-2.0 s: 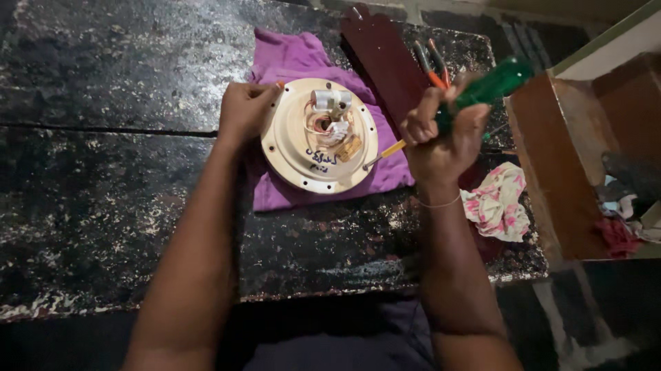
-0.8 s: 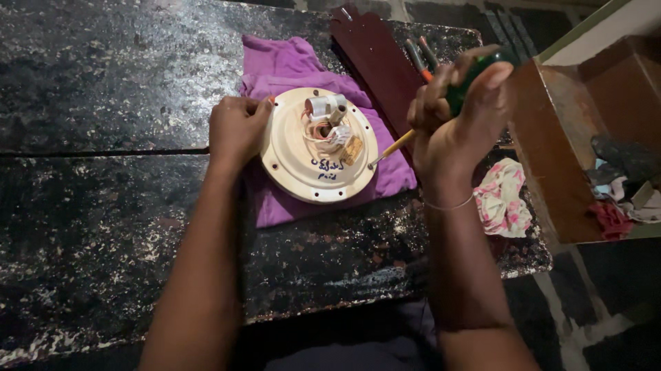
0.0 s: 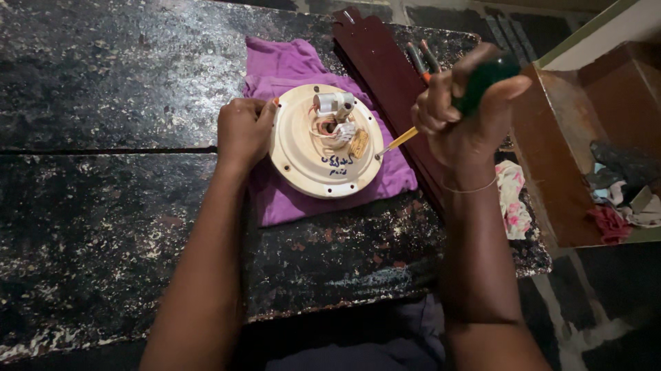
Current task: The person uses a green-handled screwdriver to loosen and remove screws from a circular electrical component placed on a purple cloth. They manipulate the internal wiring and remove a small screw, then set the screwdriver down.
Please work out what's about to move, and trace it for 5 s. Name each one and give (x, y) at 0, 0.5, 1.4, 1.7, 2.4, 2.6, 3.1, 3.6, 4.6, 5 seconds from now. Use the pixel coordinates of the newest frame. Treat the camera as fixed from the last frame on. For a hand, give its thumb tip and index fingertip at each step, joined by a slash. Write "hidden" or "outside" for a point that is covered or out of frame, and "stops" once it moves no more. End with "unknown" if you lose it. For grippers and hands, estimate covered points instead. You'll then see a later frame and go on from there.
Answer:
green-handled screwdriver: (446, 109) (442, 108) (450, 98) (457, 98) (458, 135) (466, 125) (490, 116) (479, 117) (467, 118) (460, 108)
right hand: (527, 89)/(460, 99) (531, 74)/(467, 102) (441, 98)/(466, 45) (450, 96)/(471, 56) (486, 135)/(457, 139) (504, 120)/(470, 133) (554, 101)/(502, 116) (533, 101)/(484, 118) (516, 96)/(473, 115) (496, 93)/(458, 86)

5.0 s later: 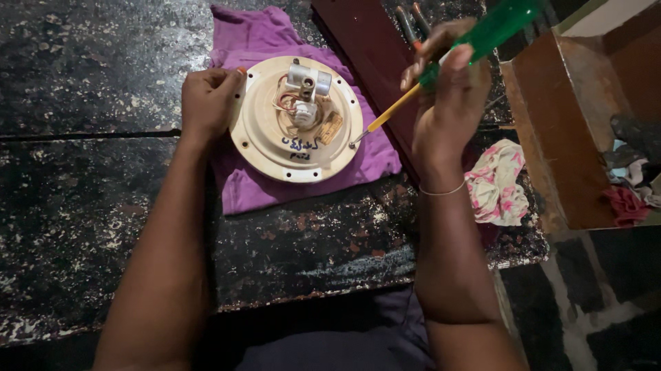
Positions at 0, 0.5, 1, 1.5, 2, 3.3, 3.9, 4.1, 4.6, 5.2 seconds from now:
green-handled screwdriver: (432, 74) (425, 71) (414, 73) (415, 67) (414, 65) (405, 95) (371, 125) (353, 124) stops
small dark screw: hidden hidden hidden hidden hidden hidden (243, 82) (261, 92) (274, 97) hidden
small dark screw: hidden hidden hidden hidden hidden hidden (233, 115) (250, 125) (264, 134) (272, 140)
left hand: (242, 70)/(244, 82) (233, 64)/(240, 89) (240, 70)/(243, 82) (240, 70)/(241, 82) (241, 73)/(240, 79) (156, 37)/(182, 60) (142, 64)/(213, 17) (165, 71)/(240, 23) (171, 79)/(260, 29) (180, 94)/(261, 42)
right hand: (470, 53)/(432, 48) (422, 53)/(463, 14) (440, 58)/(439, 13) (405, 65)/(449, 14) (415, 60)/(459, 3) (398, 68)/(410, 36) (364, 88)/(374, 62) (371, 69)/(374, 53) (304, 112)/(288, 86) (277, 129)/(274, 106)

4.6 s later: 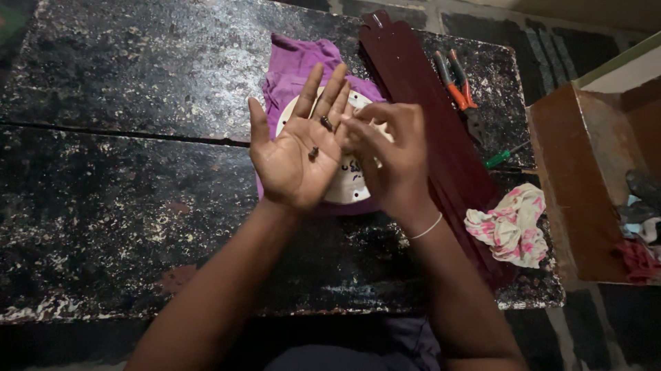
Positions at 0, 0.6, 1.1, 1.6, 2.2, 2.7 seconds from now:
left hand: (243, 99)/(322, 62) (246, 111)/(320, 73) (227, 101)/(261, 93) (219, 97)/(240, 95) (200, 90)/(229, 77) (198, 89)/(229, 79)
right hand: (352, 138)/(345, 115) (325, 151)/(327, 131) (327, 180)/(320, 168) (316, 189)/(306, 188) stops

